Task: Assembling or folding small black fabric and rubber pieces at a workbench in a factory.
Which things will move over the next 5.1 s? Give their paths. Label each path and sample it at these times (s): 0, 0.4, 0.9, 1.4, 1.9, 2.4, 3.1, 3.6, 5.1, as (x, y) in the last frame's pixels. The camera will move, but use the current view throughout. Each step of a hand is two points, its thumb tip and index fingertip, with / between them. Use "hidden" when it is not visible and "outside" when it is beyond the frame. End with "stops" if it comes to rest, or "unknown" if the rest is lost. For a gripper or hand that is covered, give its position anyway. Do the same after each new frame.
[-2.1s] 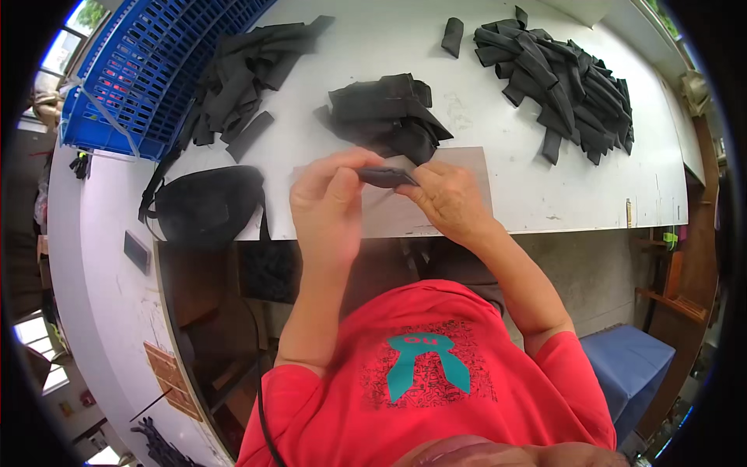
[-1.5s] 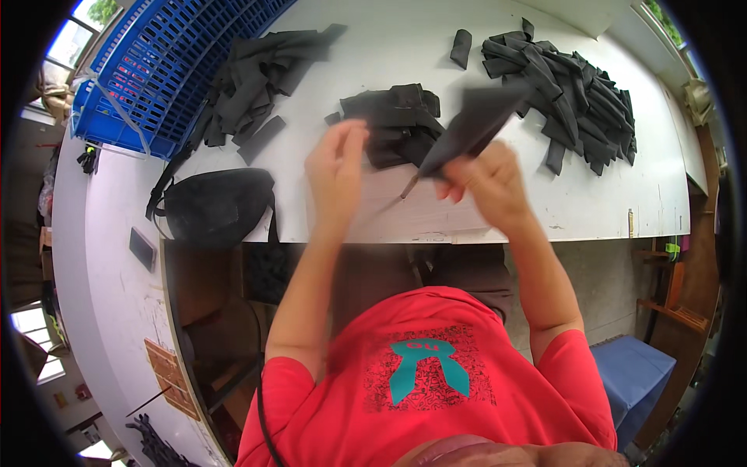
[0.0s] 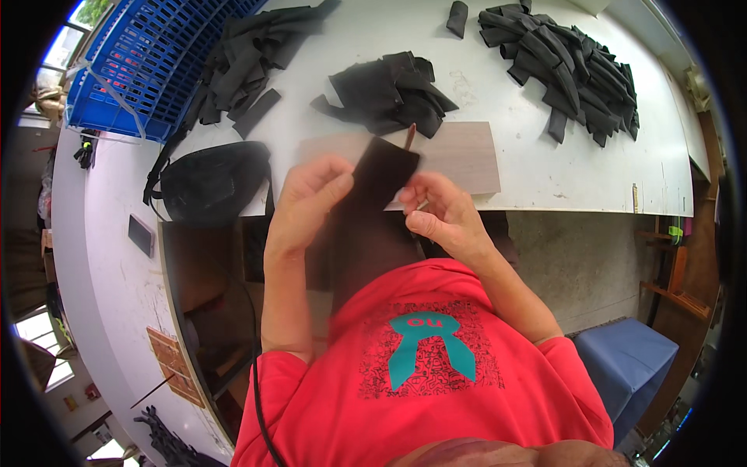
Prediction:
black fabric sleeve: (376, 181) (425, 202) (427, 196) (415, 206) (408, 202) (409, 209) (410, 189) (403, 160) (381, 149)
left hand: (350, 178)/(357, 178) (399, 197)/(391, 187) (416, 201)/(420, 202) (413, 196)/(412, 194) (420, 216)/(412, 194) (400, 217)/(402, 195) (380, 171)/(393, 125) (388, 152)/(390, 131) (341, 129)/(362, 111)
right hand: (408, 215)/(406, 187) (414, 202)/(427, 199) (440, 204)/(441, 196) (420, 221)/(427, 204) (422, 207)/(423, 202) (422, 196)/(418, 209) (425, 130)/(424, 148) (415, 138)/(416, 160) (410, 163)/(418, 147)

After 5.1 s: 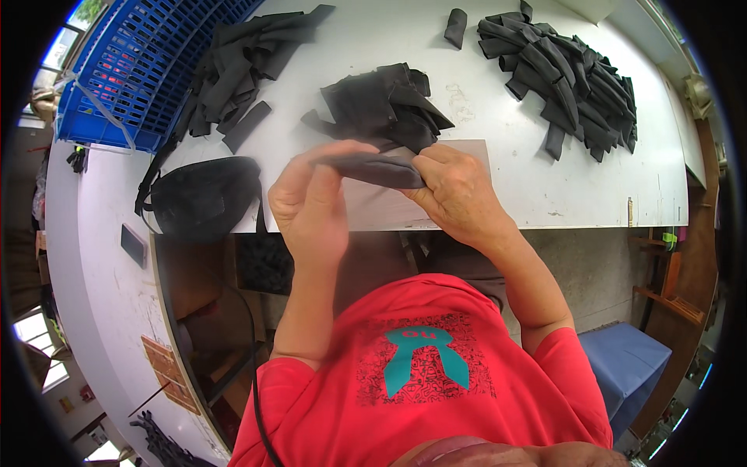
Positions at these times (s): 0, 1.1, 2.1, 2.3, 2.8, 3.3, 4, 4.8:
black fabric sleeve: (373, 170) (534, 100) stops
black fabric sleeve: hidden (369, 217) (430, 212) (418, 220) (403, 217) (406, 216) (406, 220) (398, 172)
left hand: (331, 166)/(354, 144) (352, 228)/(348, 219) (398, 244)/(397, 236) (390, 246)/(382, 247) (394, 237)/(392, 238) (387, 239)/(384, 223) (401, 233)/(391, 212) (383, 178)/(385, 156)
right hand: (403, 190)/(412, 173) (387, 244)/(375, 238) (424, 225)/(417, 230) (409, 232)/(407, 240) (407, 242)/(409, 234) (405, 240)/(406, 243) (423, 230)/(418, 232) (408, 159)/(407, 177)

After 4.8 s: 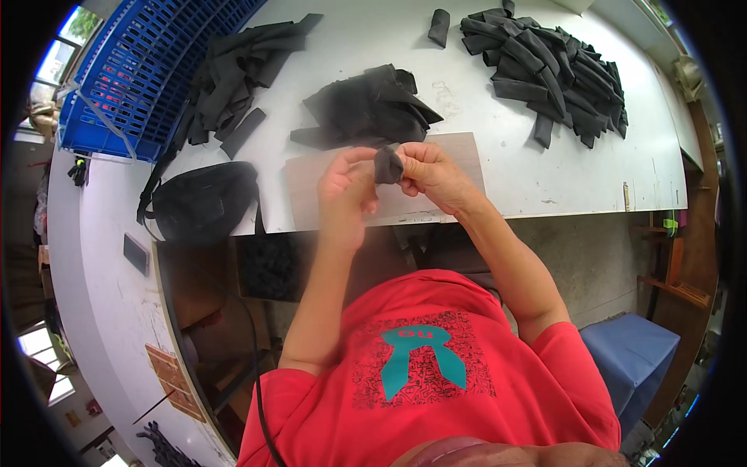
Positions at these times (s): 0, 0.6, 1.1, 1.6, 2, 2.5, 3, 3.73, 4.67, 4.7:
black fabric sleeve: (388, 165) (383, 165) (403, 161) (407, 153) (369, 159) hidden hidden hidden hidden hidden
black fabric sleeve: (315, 137) (315, 137) (315, 137) (315, 137) (315, 137) (331, 113) (313, 180) (426, 200) (390, 200) (388, 204)
left hand: (373, 170)/(374, 150) (376, 168)/(374, 157) (420, 166)/(413, 140) (411, 158)/(403, 154) (341, 156)/(351, 147) (338, 104)/(322, 116) (305, 173)/(296, 165) (387, 235)/(388, 218) (374, 220)/(368, 208) (374, 220)/(366, 207)
right hand: (397, 151)/(397, 169) (383, 179)/(403, 173) (389, 181)/(396, 178) (390, 179)/(397, 175) (381, 178)/(401, 177) (520, 56)/(473, 68) (381, 225)/(376, 223) (418, 202)/(408, 215) (401, 217)/(402, 208) (405, 213)/(405, 205)

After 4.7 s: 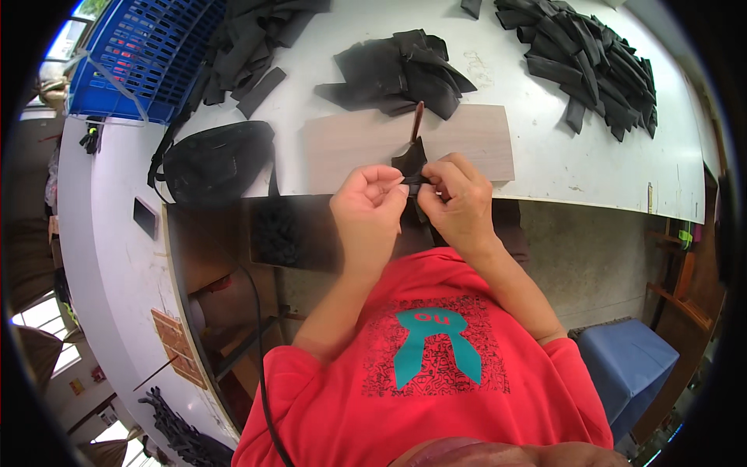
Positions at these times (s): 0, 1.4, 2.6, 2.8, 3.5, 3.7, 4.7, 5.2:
black fabric sleeve: (412, 169) (409, 135) (385, 115) (406, 119) (405, 117) (396, 126) hidden hidden
black fabric sleeve: (340, 95) (340, 95) (340, 95) (340, 95) (340, 95) (340, 95) (342, 125) (463, 170)
left hand: (395, 186)/(388, 172) (363, 135)/(433, 54) (386, 125)/(382, 118) (425, 119)/(417, 105) (368, 105)/(383, 92) (359, 117)/(372, 109) (335, 118)/(324, 111) (407, 180)/(405, 157)
right hand: (428, 181)/(430, 172) (428, 80)/(436, 115) (415, 142)/(436, 133) (415, 139)/(430, 136) (412, 141)/(431, 140) (401, 146)/(425, 148) (416, 196)/(415, 194) (445, 175)/(437, 178)

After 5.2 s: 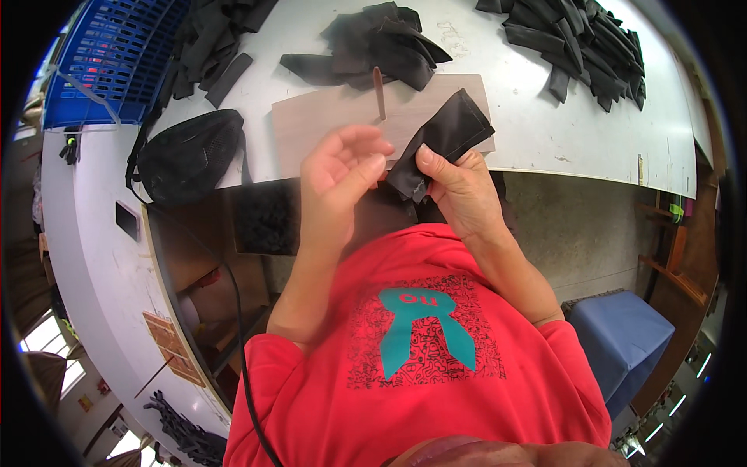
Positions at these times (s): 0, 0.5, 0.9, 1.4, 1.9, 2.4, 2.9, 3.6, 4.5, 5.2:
black fabric sleeve: (441, 142) (442, 137) (414, 150) (391, 143) (390, 152) (392, 180) (382, 146) (371, 106) (390, 115) (378, 108)
left hand: (379, 155)/(377, 131) (400, 173)/(398, 163) (394, 176)/(391, 172) (387, 162)/(383, 160) (387, 163)/(380, 141) (367, 187)/(376, 140) (368, 130)/(366, 117) (356, 104)/(360, 78) (376, 103)/(385, 91) (403, 118)/(401, 91)
right hand: (421, 148)/(413, 151) (434, 135)/(426, 143) (422, 146)/(412, 174) (398, 167)/(400, 149) (412, 163)/(409, 169) (405, 148)/(403, 163) (399, 128)/(406, 130) (385, 100)/(389, 116) (387, 151)/(395, 85) (389, 128)/(405, 124)

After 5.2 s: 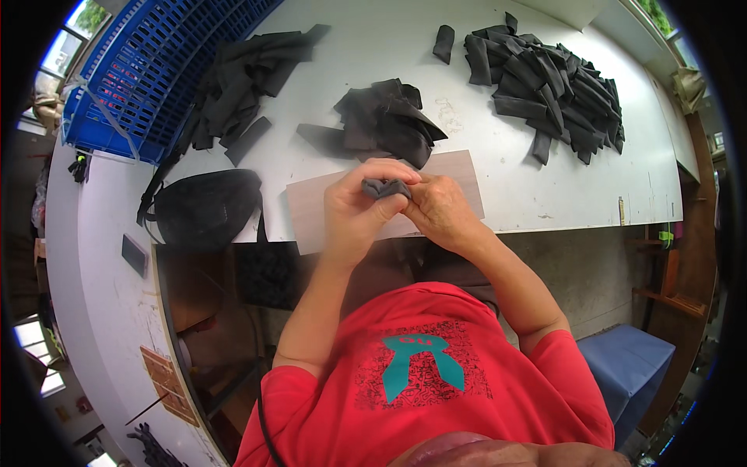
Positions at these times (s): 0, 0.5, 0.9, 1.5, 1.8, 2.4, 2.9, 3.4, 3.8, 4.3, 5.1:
black fabric sleeve: (386, 188) (402, 189) (374, 188) hidden hidden hidden hidden hidden hidden hidden hidden
black fabric sleeve: (322, 140) (322, 140) (322, 140) (322, 140) (322, 140) (305, 175) (404, 221) (397, 226) (406, 216) (393, 228) (387, 207)
left hand: (409, 202)/(407, 177) (422, 200)/(414, 189) (350, 189)/(368, 176) outside (270, 274)/(283, 283) (281, 184)/(280, 185) (390, 244)/(390, 261) (396, 222)/(392, 225) (390, 226)/(387, 221) (380, 227)/(378, 216) (374, 201)/(367, 187)
right hand: (393, 202)/(406, 199) (389, 206)/(391, 201) (385, 206)/(405, 197) (534, 65)/(489, 76) (485, 183)/(454, 205) (385, 252)/(386, 253) (397, 218)/(415, 227) (405, 240)/(418, 228) (408, 232)/(407, 222) (407, 230)/(403, 240) (402, 182)/(408, 186)

